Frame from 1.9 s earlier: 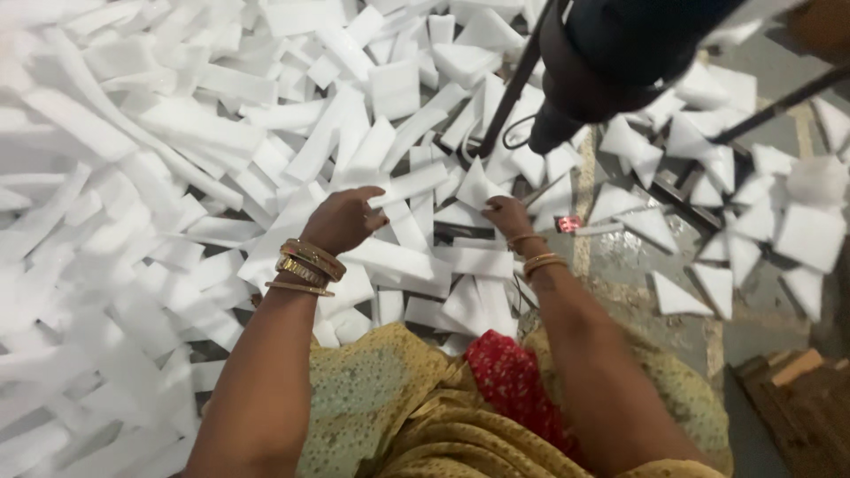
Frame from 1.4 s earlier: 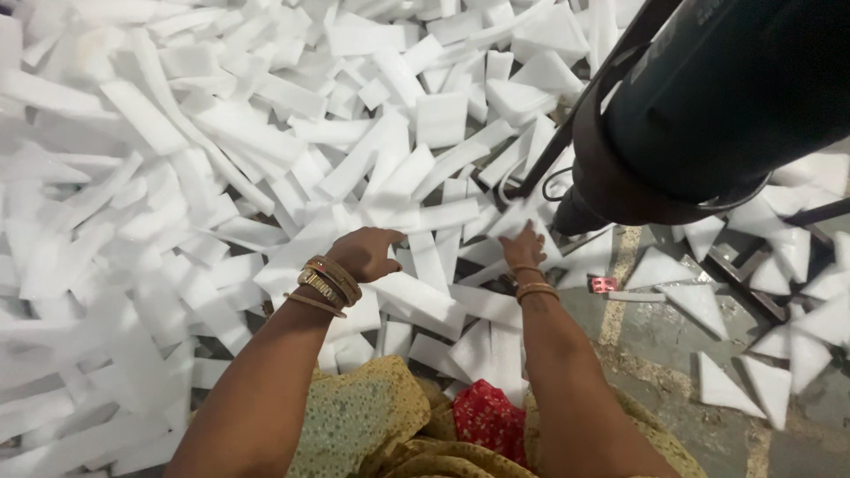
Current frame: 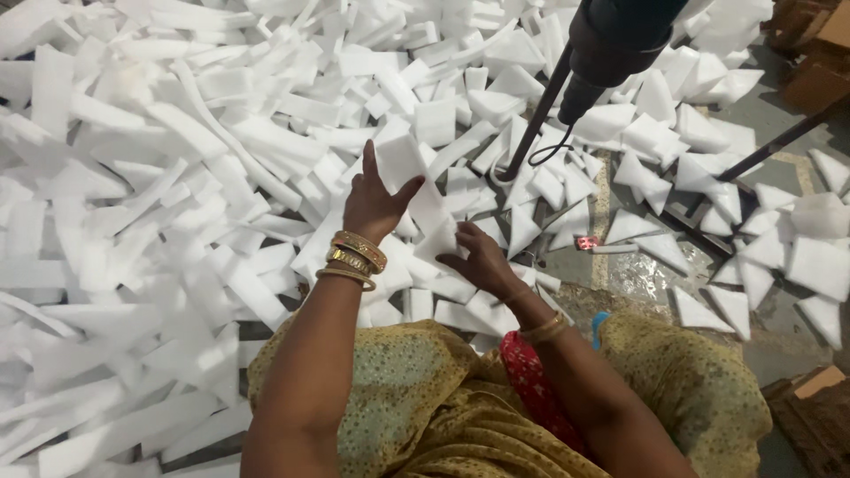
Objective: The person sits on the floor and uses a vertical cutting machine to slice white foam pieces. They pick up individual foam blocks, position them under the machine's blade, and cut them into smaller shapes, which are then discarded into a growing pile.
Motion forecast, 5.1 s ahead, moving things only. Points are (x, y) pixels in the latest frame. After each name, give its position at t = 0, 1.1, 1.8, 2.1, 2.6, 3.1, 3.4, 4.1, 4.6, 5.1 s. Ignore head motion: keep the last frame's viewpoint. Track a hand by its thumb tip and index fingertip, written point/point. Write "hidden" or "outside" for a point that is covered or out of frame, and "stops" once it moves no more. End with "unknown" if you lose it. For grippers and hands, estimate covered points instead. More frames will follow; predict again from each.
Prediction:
long white foam strip: (414, 189) (447, 263) (472, 261) (502, 256) (548, 193) (522, 259) (506, 272) (430, 211) (385, 173) (390, 180)
white foam triangle: (441, 243) (504, 198) (555, 169) (586, 173) (623, 131) (621, 158) (604, 163) (472, 216) (441, 180) (412, 119)
white foam triangle: hidden hidden hidden hidden hidden hidden hidden hidden (525, 222) (478, 233)
left hand: (422, 185)/(367, 144) (470, 189)/(474, 161) (493, 191)/(492, 160) (508, 177)/(515, 160) (538, 108)/(557, 109) (519, 176)/(524, 151) (496, 193)/(504, 170) (418, 159)/(435, 155) (394, 148)/(376, 118) (404, 158)/(382, 121)
right hand: (441, 261)/(443, 241) (509, 217)/(509, 192) (522, 213)/(525, 177) (549, 205)/(546, 173) (593, 136)/(582, 114) (567, 203)/(558, 175) (542, 214)/(531, 175) (476, 244)/(475, 231) (522, 227)/(524, 219) (479, 231)/(491, 218)

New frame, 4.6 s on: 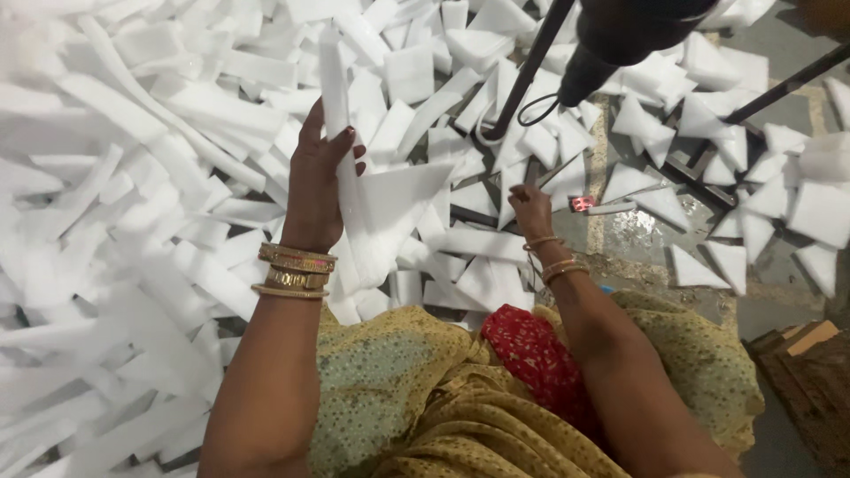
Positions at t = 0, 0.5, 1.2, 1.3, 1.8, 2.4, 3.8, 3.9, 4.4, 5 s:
long white foam strip: (345, 166) (351, 175) (351, 172) (349, 175) (363, 217) (412, 220) (478, 213) (494, 204) (545, 167) (535, 265)
white foam triangle: (397, 203) (388, 214) (383, 222) (381, 229) (391, 258) (441, 255) (509, 248) (523, 240) (583, 203) (572, 288)
white foam triangle: (510, 190) (462, 203) (467, 200) (469, 197) (441, 177) (445, 190) (505, 178) (521, 171) (573, 126) (584, 214)
left hand: (352, 137)/(328, 99) (363, 148)/(334, 103) (369, 151)/(342, 115) (370, 159)/(345, 123) (382, 190)/(357, 160) (424, 196)/(403, 150) (477, 167)/(473, 138) (491, 156)/(488, 128) (533, 91)/(537, 67) (527, 204)/(527, 159)
right hand: (507, 196)/(509, 187) (463, 201)/(474, 186) (471, 211)/(483, 209) (474, 210)/(479, 208) (460, 213)/(458, 179) (453, 202)/(453, 167) (520, 181)/(515, 142) (538, 168)/(532, 131) (594, 109)/(575, 83) (596, 206)/(579, 161)

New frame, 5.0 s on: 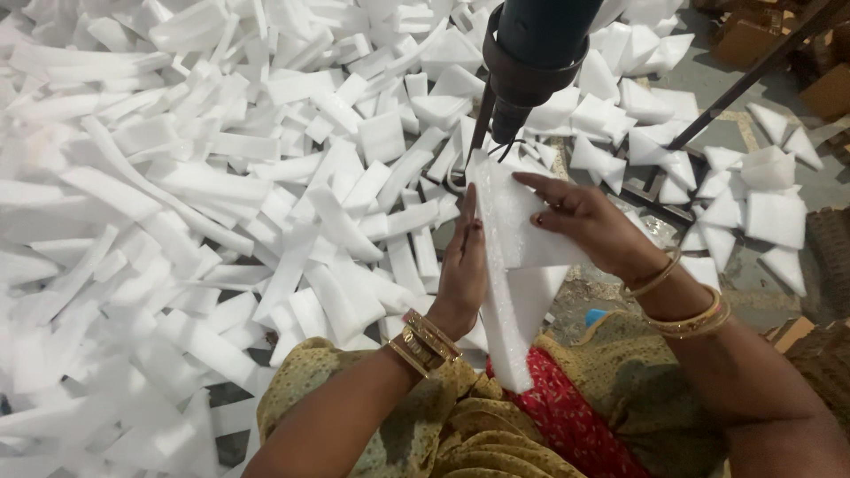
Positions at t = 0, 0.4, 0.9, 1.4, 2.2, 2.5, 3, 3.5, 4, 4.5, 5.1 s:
long white foam strip: (495, 279) (488, 290) (487, 295) (479, 316) (469, 305) (486, 264) (490, 254) (524, 281) (518, 283) (499, 230) (496, 207)
white foam triangle: (531, 295) (519, 310) (513, 323) (519, 356) (441, 315) (445, 275) (453, 256) (499, 280) (493, 280) (473, 230) (471, 210)
white foam triangle: (531, 228) (526, 249) (529, 263) (484, 262) (435, 234) (471, 210) (497, 215) hidden hidden hidden hidden
left hand: (478, 224)/(474, 187) (475, 248)/(465, 203) (503, 277)/(476, 214) (481, 265)/(519, 238) (453, 283)/(473, 263) (393, 239)/(420, 239) (456, 275)/(434, 209) (497, 279)/(491, 216) (493, 277)/(486, 217) (473, 212)/(467, 163) (473, 182)/(466, 134)
right hand: (539, 219)/(519, 183) (517, 236)/(498, 192) (513, 242)/(499, 187) (546, 227)/(511, 182) (537, 228)/(506, 185) (551, 203)/(538, 168) (539, 204)/(544, 175) (524, 218)/(503, 198) (517, 221)/(499, 195) (505, 164)/(485, 148) (503, 143)/(487, 133)

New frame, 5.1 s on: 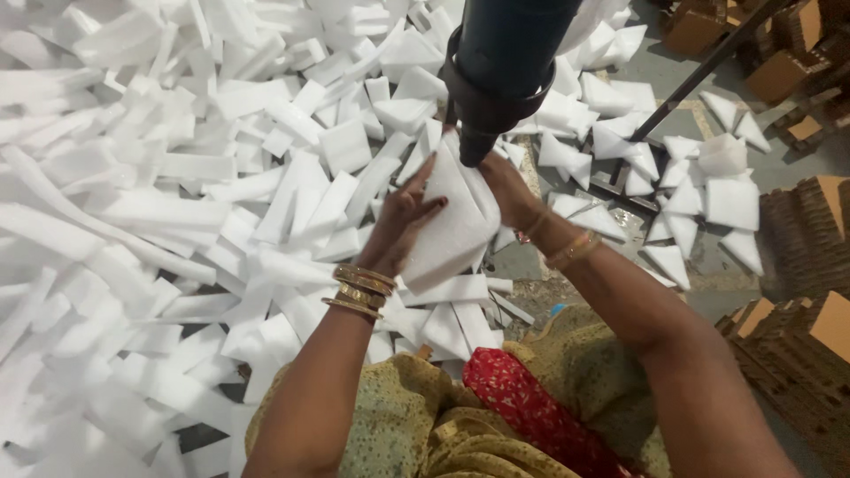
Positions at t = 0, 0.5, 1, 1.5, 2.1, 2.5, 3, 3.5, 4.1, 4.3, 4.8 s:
long white foam strip: (473, 223) (502, 305) (511, 325) (518, 335) (495, 320) (484, 316) (470, 267) (444, 288) (489, 301) (495, 299) (481, 259)
white foam triangle: (448, 228) (483, 303) (489, 320) (496, 334) (471, 312) (463, 311) (450, 266) (427, 276) hidden hidden hidden
white foam triangle: hidden hidden hidden hidden hidden hidden hidden hidden (461, 301) (471, 299) (455, 265)
left hand: (447, 203)/(435, 151) (481, 289)/(470, 233) (486, 310)/(475, 249) (498, 326)/(500, 266) (472, 312)/(470, 247) (463, 303)/(469, 245) (453, 257)/(455, 200) (399, 266)/(379, 238) (449, 291)/(437, 238) (462, 289)/(449, 240) (447, 247)/(434, 200)
right hand: (473, 155)/(456, 144) (496, 239)/(479, 209) (501, 243)/(470, 219) (518, 207)/(467, 207) (506, 251)/(480, 225) (497, 261)/(475, 228) (484, 222)/(465, 180) (470, 337)/(449, 317) (486, 239)/(466, 219) (486, 240)/(467, 219) (473, 199)/(455, 187)

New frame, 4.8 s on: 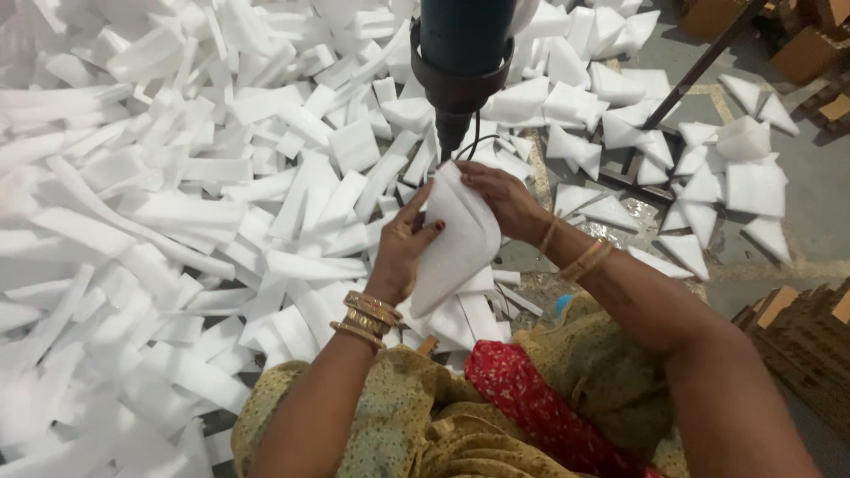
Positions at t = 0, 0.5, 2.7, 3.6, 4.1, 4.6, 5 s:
long white foam strip: (478, 239) (456, 191) outside (602, 335) (674, 269) outside outside
white foam triangle: (453, 246) (432, 196) hidden hidden hidden hidden hidden
left hand: (444, 227)/(432, 182) (423, 174)/(408, 130) (449, 295)/(452, 258) (436, 335)/(441, 298) (416, 324)/(422, 294) (401, 330)/(407, 304) (403, 318)/(411, 292)
right hand: (470, 181)/(454, 171) (448, 121)/(425, 113) outside (593, 310)/(620, 291) (690, 303)/(697, 285) outside (627, 408)/(631, 406)

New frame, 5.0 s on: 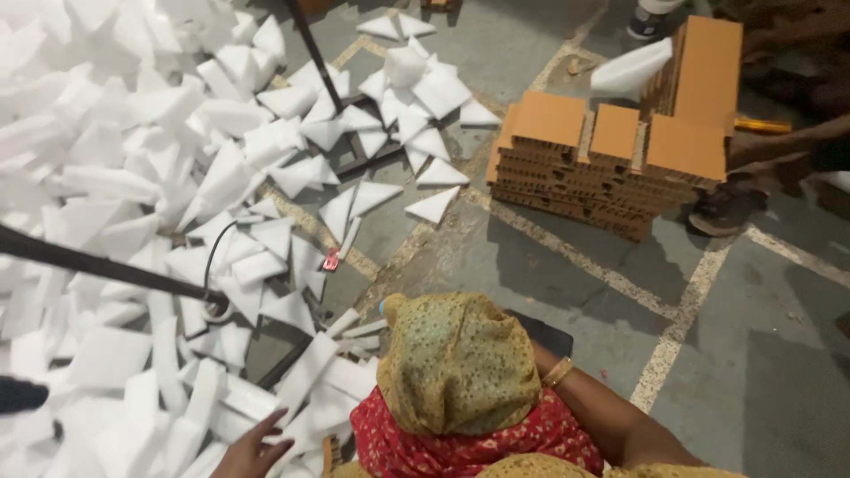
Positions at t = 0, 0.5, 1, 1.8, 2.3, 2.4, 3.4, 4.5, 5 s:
flat white foam strip: (304, 372) (304, 372) (304, 372) (308, 343) (329, 284) (331, 290) (226, 421) (297, 406) (248, 362)
small white foam triangle: hidden hidden (315, 391) (315, 391) (325, 378) (337, 353) hidden hidden hidden
short white foam strip: hidden hidden hidden hidden hidden hidden hidden (233, 444) (278, 411)
left hand: (291, 438)/(283, 407) (318, 408)/(283, 395) (339, 424)/(314, 409) (337, 431)/(311, 427) (365, 396)/(333, 378) (384, 371)/(350, 351) (323, 404)/(315, 392) (274, 448)/(249, 456) (311, 422)/(303, 426)
right hand: (501, 319)/(502, 313) (408, 274)/(401, 268) (353, 286)/(344, 275) (359, 321)/(333, 301) (371, 285)/(363, 266) (378, 290)/(370, 276) (295, 377)/(290, 366) (349, 391)/(327, 365) (321, 328)/(301, 312)

